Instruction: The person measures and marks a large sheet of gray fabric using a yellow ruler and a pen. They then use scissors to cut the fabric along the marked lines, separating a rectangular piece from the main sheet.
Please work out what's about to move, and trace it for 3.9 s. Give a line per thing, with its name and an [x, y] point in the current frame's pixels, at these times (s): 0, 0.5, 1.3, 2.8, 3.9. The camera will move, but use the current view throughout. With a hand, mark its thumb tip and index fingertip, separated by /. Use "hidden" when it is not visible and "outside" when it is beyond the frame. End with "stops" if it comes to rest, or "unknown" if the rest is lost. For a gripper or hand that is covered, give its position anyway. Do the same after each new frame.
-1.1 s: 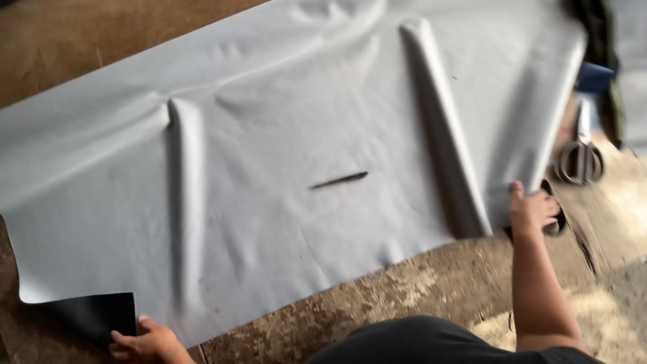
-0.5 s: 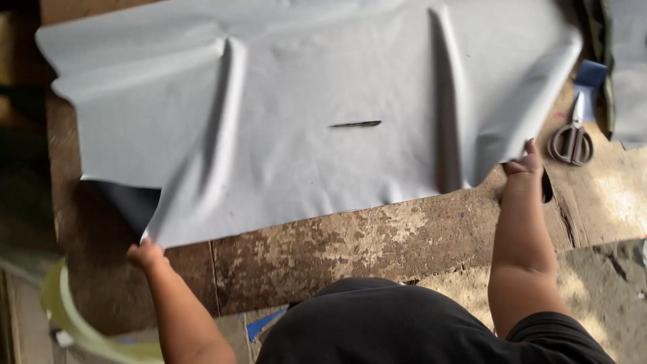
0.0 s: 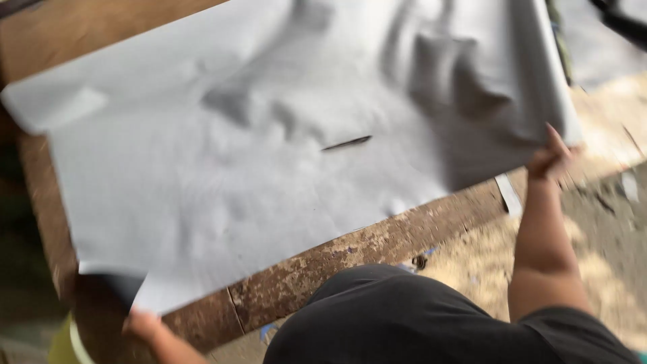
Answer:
large gray fabric sheet: [288, 131] [303, 98] [404, 73] [344, 123] [345, 119]
yellow ruler: hidden outside outside [506, 92] [390, 178]
large scissors: [539, 77] [539, 77] [539, 77] [539, 77] [628, 130]
left hand: [130, 302]/[129, 295] [212, 212]/[197, 204] [529, 147]/[547, 148] [481, 126]/[467, 134] [518, 103]/[514, 110]
right hand: [550, 134]/[549, 119] [569, 110]/[564, 123] outside [572, 117]/[566, 105] [641, 153]/[623, 153]

